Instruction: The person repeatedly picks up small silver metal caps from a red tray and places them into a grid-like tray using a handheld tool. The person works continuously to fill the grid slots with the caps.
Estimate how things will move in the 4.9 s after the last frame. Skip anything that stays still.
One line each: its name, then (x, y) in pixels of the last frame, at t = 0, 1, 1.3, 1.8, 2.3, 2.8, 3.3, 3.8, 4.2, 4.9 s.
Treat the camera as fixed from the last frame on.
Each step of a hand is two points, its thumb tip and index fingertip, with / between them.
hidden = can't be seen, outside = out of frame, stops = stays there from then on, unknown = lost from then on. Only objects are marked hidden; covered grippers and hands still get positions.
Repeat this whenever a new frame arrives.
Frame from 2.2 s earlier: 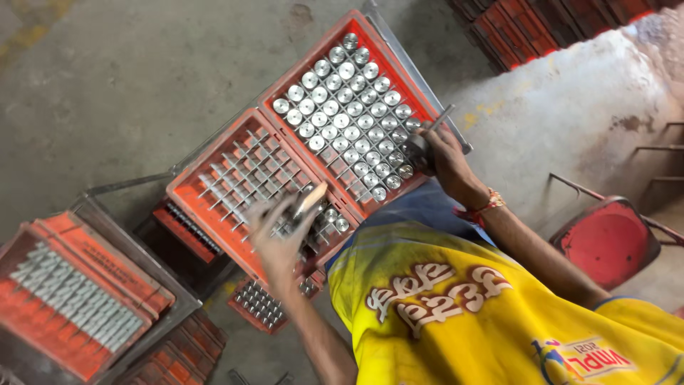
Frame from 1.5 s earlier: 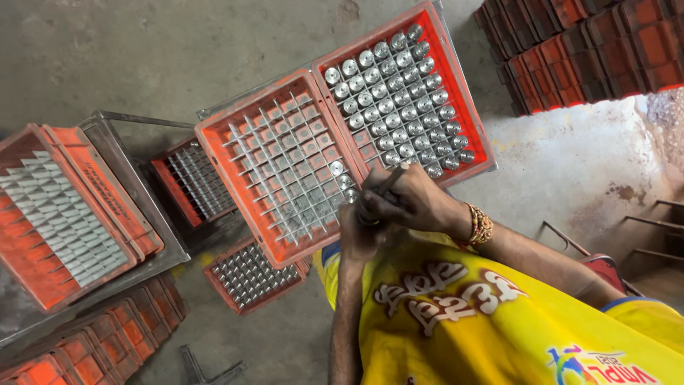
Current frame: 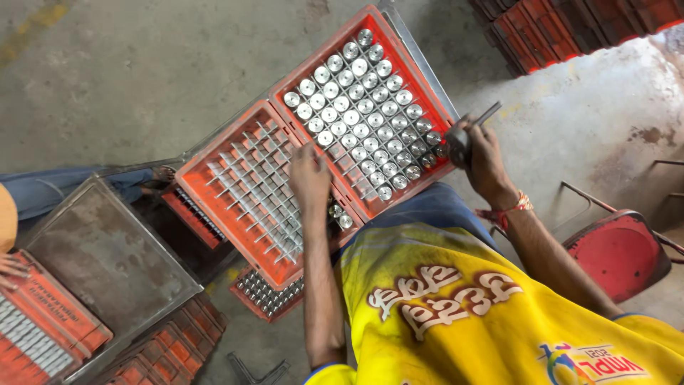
dark metal hand tool with cross handle: (462, 141) (365, 198) (353, 216) (355, 217) (468, 75) (459, 138) (454, 141) (419, 161) (389, 196) (371, 219)
silver metal cap: (325, 138) (352, 230) (359, 237) (355, 243) (302, 199) hidden hidden hidden (294, 160) (294, 160)
silver metal cap: (315, 124) (315, 124) (315, 124) (315, 124) (315, 124) (315, 124) (319, 141) (324, 160) (358, 224) (365, 240)
left hand: (321, 159)/(311, 148) (367, 222)/(361, 220) (385, 242)/(384, 222) (368, 259)/(369, 256) (320, 191)/(301, 192) (311, 143)/(302, 135) (316, 124)/(318, 108) (327, 173)/(311, 159) (376, 210)/(367, 208) (398, 253)/(403, 237)
right hand: (468, 123)/(461, 129) (359, 206)/(356, 205) (341, 228)/(359, 219) (347, 231)/(353, 228) (493, 52)/(467, 68) (473, 117)/(457, 127) (460, 124)/(451, 137) (422, 149)/(414, 157) (383, 195)/(379, 198) (362, 231)/(378, 227)

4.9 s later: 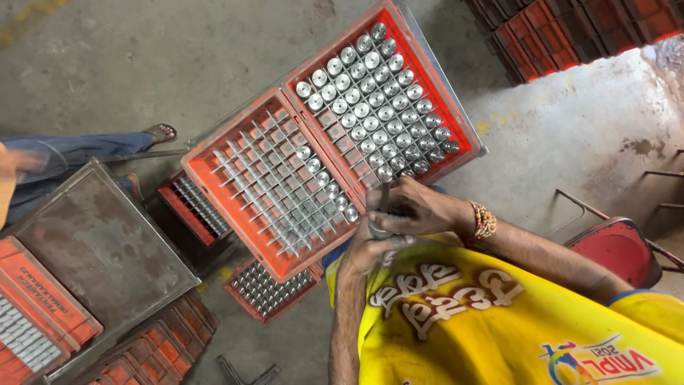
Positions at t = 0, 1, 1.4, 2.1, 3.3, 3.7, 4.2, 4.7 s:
dark metal hand tool with cross handle: (385, 209) (636, 89) (492, 151) (419, 157) (663, 96) (520, 137) (473, 142) (431, 161)
silver metal cap: (379, 228) (291, 148) (291, 144) (291, 135) stops
silver metal cap: (314, 102) (314, 102) (324, 131) (350, 205) (275, 132) (281, 120) stops
silver metal cap: (392, 186) (392, 186) (392, 186) (392, 186) (392, 186) (392, 186) (388, 183) (364, 200)
left hand: (411, 243)/(416, 228) (299, 146)/(283, 141) (316, 113)/(313, 92) (376, 186)/(366, 201) (287, 134)/(267, 130) (347, 164)/(345, 156) (381, 188)/(388, 176) (390, 190)/(378, 193)
right hand: (376, 219)/(391, 217) (674, 61)/(635, 77) (508, 139)/(490, 142) (414, 159)/(405, 166) outside/(657, 81) (542, 123)/(521, 131) (483, 126)/(472, 137) (432, 151)/(427, 157)

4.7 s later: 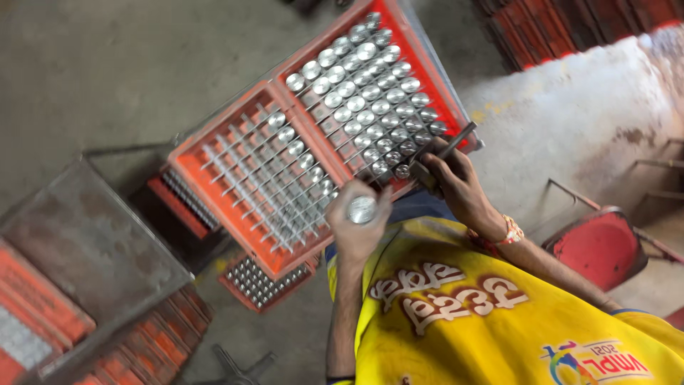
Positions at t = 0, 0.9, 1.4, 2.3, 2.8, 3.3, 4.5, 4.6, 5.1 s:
dark metal hand tool with cross handle: (430, 167) (507, 87) (487, 151) (430, 151) (363, 203) (460, 121) (454, 129) (452, 129) (451, 139)
silver metal cap: (361, 209) (286, 167) (278, 144) (264, 102) stops
silver metal cap: (295, 82) (295, 82) (295, 82) (339, 198) (358, 218) (323, 228) (322, 225) (320, 223) (331, 217)
left hand: (387, 197)/(375, 200) (303, 159)/(277, 157) (283, 108)/(278, 99) (366, 183)/(356, 187) (380, 210)/(376, 204) (338, 222)/(326, 222) (333, 225)/(323, 222) (332, 219)/(320, 217) (370, 168)/(375, 162)
right hand: (431, 156)/(425, 163) (538, 70)/(511, 88) (504, 136)/(489, 146) (431, 144)/(425, 150) (363, 217)/(357, 204) (470, 102)/(455, 115) (464, 113)/(455, 120) (462, 112)/(452, 120) (458, 125)/(445, 135)

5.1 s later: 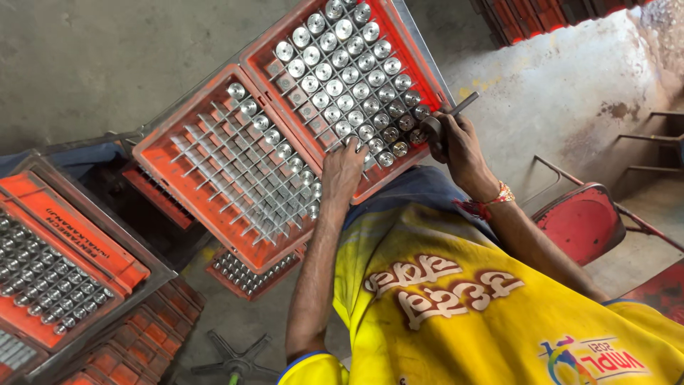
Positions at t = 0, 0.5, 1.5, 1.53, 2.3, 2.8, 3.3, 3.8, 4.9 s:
dark metal hand tool with cross handle: (436, 127) (407, 152) (341, 190) (342, 191) (442, 95) (444, 136) (415, 148) (340, 209) (513, 85)
silver metal cap: (363, 153) (286, 234) (336, 214) (338, 216) (301, 210) (304, 201) stops
silver metal cap: (353, 141) (353, 141) (353, 141) (353, 141) (353, 141) (351, 142) (307, 216) (334, 225) (288, 200)
left hand: (353, 158)/(358, 151) (326, 207)/(312, 213) (359, 206)/(347, 197) (359, 207)/(348, 198) (309, 210)/(296, 208) (348, 157)/(348, 141) (341, 196)/(328, 198) (345, 214)/(336, 210) (297, 194)/(285, 194)
right hand: (443, 112)/(430, 123) (407, 147)/(401, 151) (333, 195)/(341, 197) (332, 197)/(340, 198) (451, 76)/(447, 89) (453, 121)/(441, 127) (411, 139)/(407, 149) (330, 221)/(333, 215) (543, 73)/(512, 87)

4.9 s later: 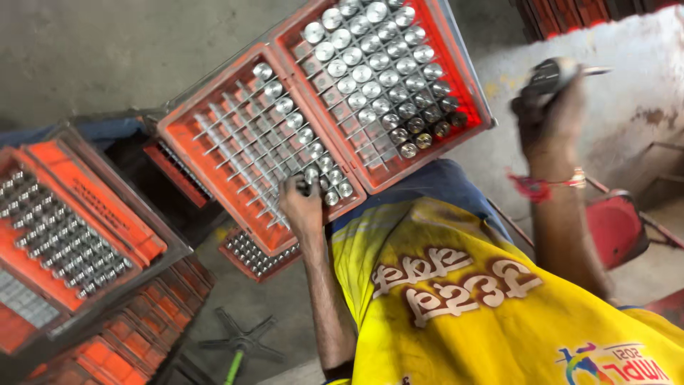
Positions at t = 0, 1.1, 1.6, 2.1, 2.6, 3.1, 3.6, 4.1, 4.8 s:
dark metal hand tool with cross handle: (552, 78) (405, 152) (354, 193) (492, 78) (425, 149) (426, 140) (446, 148) (422, 162) (480, 121)
silver metal cap: (367, 117) (347, 191) (349, 208) (302, 175) hidden hidden hidden (299, 160) (299, 160)
left hand: (315, 178)/(303, 177) (361, 168)/(353, 183) (363, 189)/(362, 190) (311, 173)/(295, 175) (370, 159)/(360, 142) (382, 151)/(387, 146) (437, 172)/(427, 153) (423, 180)/(413, 176) (351, 110)/(348, 86)
right hand: (586, 66)/(550, 80) (397, 151)/(394, 158) (343, 202)/(356, 198) (509, 58)/(491, 80) (446, 133)/(429, 137) (447, 124)/(428, 127) (458, 134)/(441, 151) (433, 142)/(419, 168) (501, 106)/(481, 114)

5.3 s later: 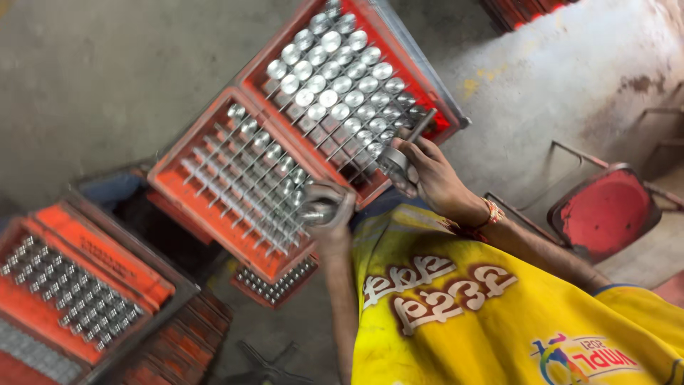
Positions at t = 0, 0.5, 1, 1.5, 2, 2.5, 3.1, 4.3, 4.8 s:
dark metal hand tool with cross handle: (397, 160) (357, 208) (398, 149) (424, 143) (420, 120) (357, 145) (334, 178) (438, 118) (316, 216)
silver metal cap: (317, 212) (349, 227) (288, 205) (283, 194) (279, 184) (275, 174) stops
silver metal cap: (316, 111) (316, 111) (316, 111) (316, 111) (310, 120) (304, 195) (298, 202) hidden (230, 185)
silver metal cap: (303, 97) (303, 97) (303, 97) (303, 97) (303, 97) (303, 97) (303, 97) (277, 163) (310, 232)
left hand: (350, 193)/(336, 195) (365, 211)/(354, 215) (301, 202)/(290, 205) (301, 154)/(289, 144) (314, 133)/(298, 116) (315, 168)/(313, 185) (310, 200)/(300, 201) (285, 168)/(258, 154) (315, 216)/(310, 228)
right hand: (405, 142)/(395, 146) (350, 223)/(353, 220) (408, 143)/(397, 139) (438, 128)/(424, 137) (420, 112)/(408, 126) (350, 148)/(349, 156) (335, 172)/(332, 170) (437, 106)/(429, 115) (316, 221)/(314, 219)

